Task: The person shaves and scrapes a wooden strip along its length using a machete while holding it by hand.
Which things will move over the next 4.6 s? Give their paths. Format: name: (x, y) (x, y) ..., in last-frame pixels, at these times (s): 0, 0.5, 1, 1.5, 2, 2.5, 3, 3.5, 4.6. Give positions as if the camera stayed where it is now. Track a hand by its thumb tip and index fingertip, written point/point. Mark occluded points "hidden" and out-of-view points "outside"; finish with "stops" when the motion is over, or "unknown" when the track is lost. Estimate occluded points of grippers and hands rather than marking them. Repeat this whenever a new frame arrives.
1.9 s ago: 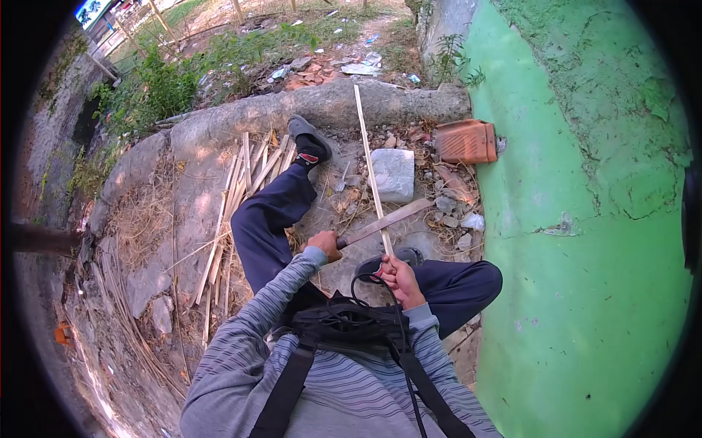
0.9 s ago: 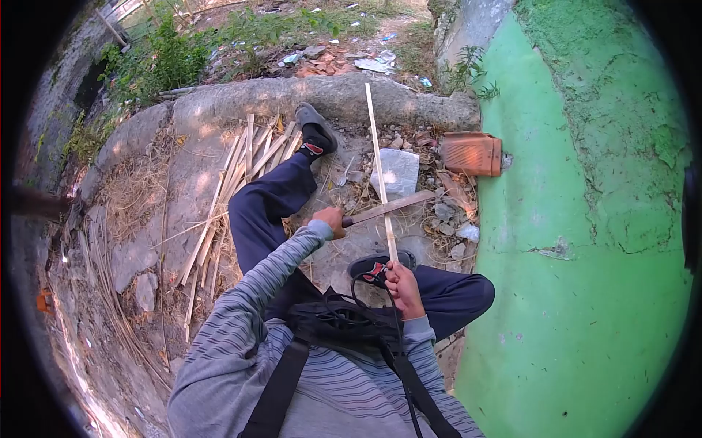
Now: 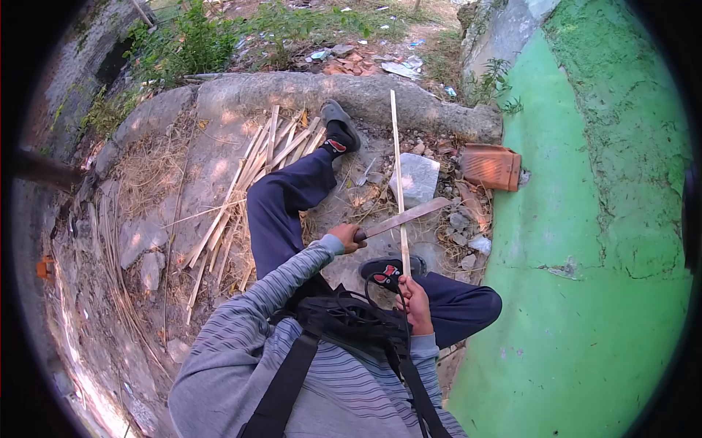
pale wooden strip: (399, 188) (400, 186) (402, 188) (404, 191) (417, 175) (424, 172) (416, 202) (399, 190) (393, 196)
machete with dark handle: (397, 220) (397, 220) (405, 234) (400, 218) (413, 217) (419, 210) (411, 216) (387, 222) (392, 191)
left hand: (366, 246)/(358, 237) (365, 246)/(359, 237) (371, 259)/(359, 251) (357, 239)/(356, 233) (377, 245)/(363, 239) (378, 237)/(367, 228) (395, 246)/(387, 250) (402, 221)/(402, 228) (393, 247)/(393, 236)
right hand: (409, 276)/(402, 280) (411, 276)/(404, 281) (413, 276)/(407, 280) (415, 283)/(408, 287) (425, 285)/(415, 292) (423, 279)/(413, 283) (412, 284)/(402, 270) (420, 246)/(416, 247) (378, 225)/(387, 223)

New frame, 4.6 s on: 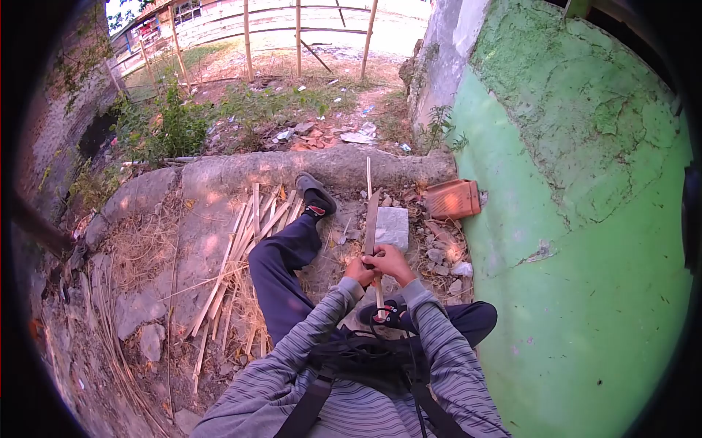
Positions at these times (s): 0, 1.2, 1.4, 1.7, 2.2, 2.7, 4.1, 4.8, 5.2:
pale wooden strip: (372, 235) (359, 247) (353, 245) (338, 220) (329, 234) (329, 234) (337, 225) (349, 202) (369, 196)
machete with dark handle: (371, 228) (419, 258) (418, 275) (409, 290) (409, 292) (406, 292) (407, 291) (409, 287) (409, 285)
left hand: (381, 273)/(380, 265) (343, 270)/(357, 283) (338, 276)/(345, 286) (319, 280)/(315, 273) (296, 245)/(269, 236) (268, 250)/(278, 247) (302, 299)/(286, 295) (320, 251)/(311, 241) (360, 265)/(350, 244)
right hand: (365, 258)/(372, 256) (420, 263)/(421, 264) (419, 278)/(417, 280) (415, 287)/(411, 289) (411, 290)/(411, 292) (408, 291)/(409, 293) (410, 291)/(404, 290) (406, 292)/(402, 293) (402, 294)/(400, 296)

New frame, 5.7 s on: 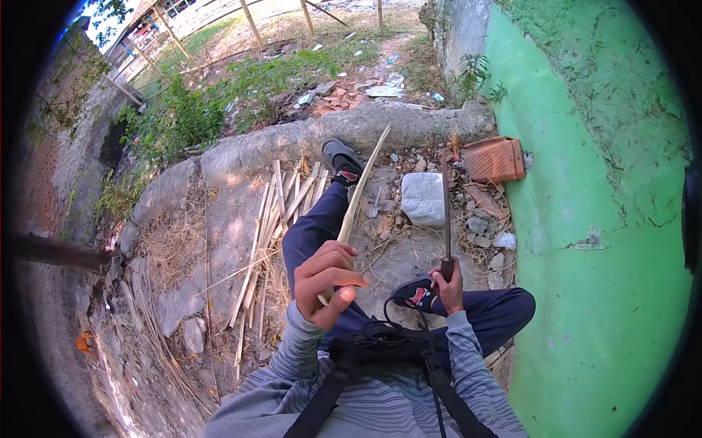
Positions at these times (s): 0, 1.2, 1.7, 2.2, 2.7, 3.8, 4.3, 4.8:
pale wooden strip: (354, 203) (383, 222) (380, 215) (380, 218) (376, 208) (354, 212) (367, 234) (375, 224)
machete with dark handle: (448, 219) (343, 250) (333, 244) (344, 219) (355, 202) (344, 199) (338, 226) (327, 227)
left hand: (362, 295)/(365, 279) (392, 327)/(369, 324) (391, 326)/(368, 322) (391, 329)/(368, 325) (378, 325)/(358, 321) (352, 315)/(331, 312) (353, 352)/(330, 348) (361, 353)/(340, 350)
right hand: (439, 271)/(442, 261) (397, 294)/(408, 284) (390, 281)/(397, 277) (385, 267)/(392, 265) (382, 252)/(391, 254) (372, 251)/(381, 254) (381, 276)/(388, 275) (376, 270)/(383, 268)

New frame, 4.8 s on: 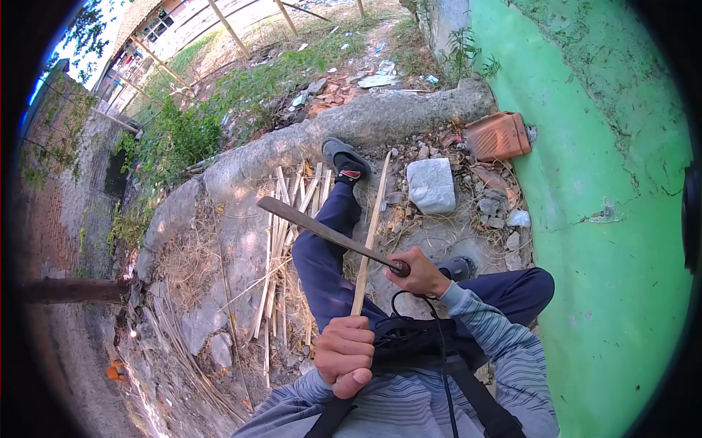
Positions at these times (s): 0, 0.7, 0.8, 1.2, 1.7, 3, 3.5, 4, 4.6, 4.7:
pale wooden strip: (370, 239) (364, 238) (360, 236) (358, 237) (358, 238) (347, 246) (357, 251) (372, 262) (375, 271) (374, 264)
machete with dark handle: (331, 235) (359, 197) (346, 210) (371, 203) (377, 197) (349, 209) (328, 239) (352, 245) (329, 259) (318, 265)
left hand: (369, 372)/(352, 366) (363, 372)/(347, 366) (353, 368)/(339, 363) (349, 371)/(335, 365) (353, 374)/(335, 365) (275, 350)/(319, 333) (291, 364)/(331, 337) (328, 392)/(349, 354) (341, 398)/(359, 363) (338, 385)/(357, 352)
right hand: (386, 273)/(393, 269) (390, 245)/(399, 245) (386, 253)/(396, 254) (393, 239)/(403, 239) (398, 240)/(408, 242) (403, 258)/(409, 266) (392, 290)/(396, 290) (409, 302)/(412, 301) (395, 317)/(404, 306) (389, 322)/(398, 308)

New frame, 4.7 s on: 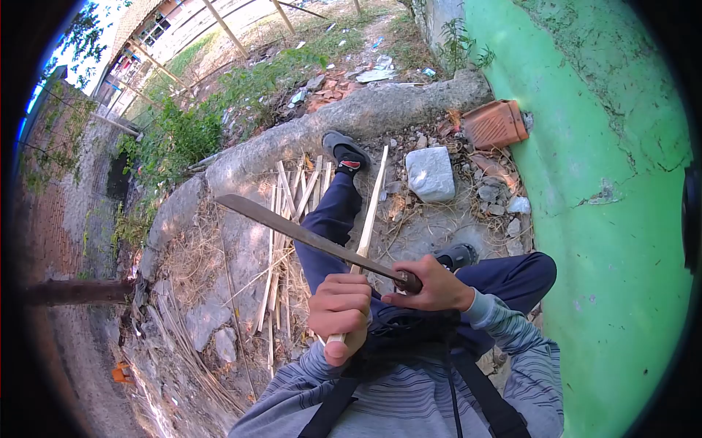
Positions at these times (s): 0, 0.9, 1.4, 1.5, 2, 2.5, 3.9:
pale wooden strip: (367, 228) (357, 208) (361, 205) (358, 209) (363, 201) (349, 197) (333, 192)
machete with dark handle: (316, 241) (319, 226) (327, 218) (330, 210) (334, 197) (309, 201) (306, 191)
left hand: (332, 349)/(354, 321) (328, 331)/(347, 306) (330, 331)/(349, 310) (325, 331)/(346, 310) (331, 334)/(352, 310) (281, 313)/(324, 300) (255, 299)/(302, 288)
right hand: (387, 297)/(396, 283) (387, 273)/(389, 265) (384, 270)/(389, 262) (383, 262)/(387, 254) (384, 244)/(390, 240) (368, 256)/(374, 249) (361, 236)/(369, 232)

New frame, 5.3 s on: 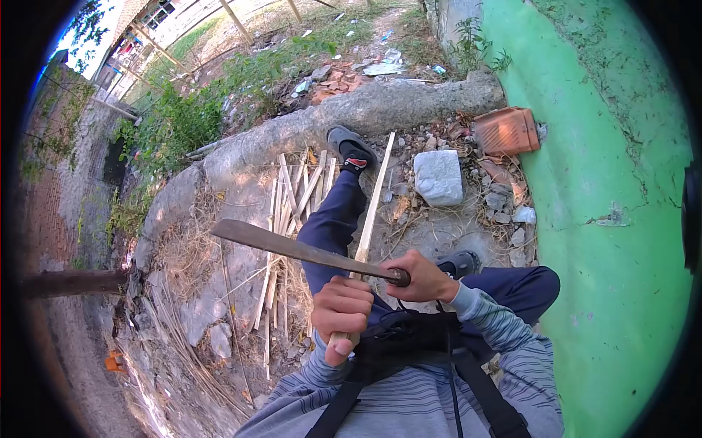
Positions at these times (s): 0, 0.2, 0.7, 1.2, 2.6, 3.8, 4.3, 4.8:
pale wooden strip: (370, 219) (367, 220) (362, 221) (365, 217) (348, 208) (381, 276) (432, 349) (398, 324)
machete with dark handle: (309, 253) (333, 215) (324, 221) (322, 219) (341, 187) (412, 209) (408, 198) (375, 211)
right hand: (390, 288)/(384, 276) (389, 270)/(387, 259) (387, 271)/(388, 262) (383, 272)/(389, 265) (381, 231)/(389, 228) (428, 238)/(424, 255) (418, 259)/(428, 263) (402, 267)/(407, 259)

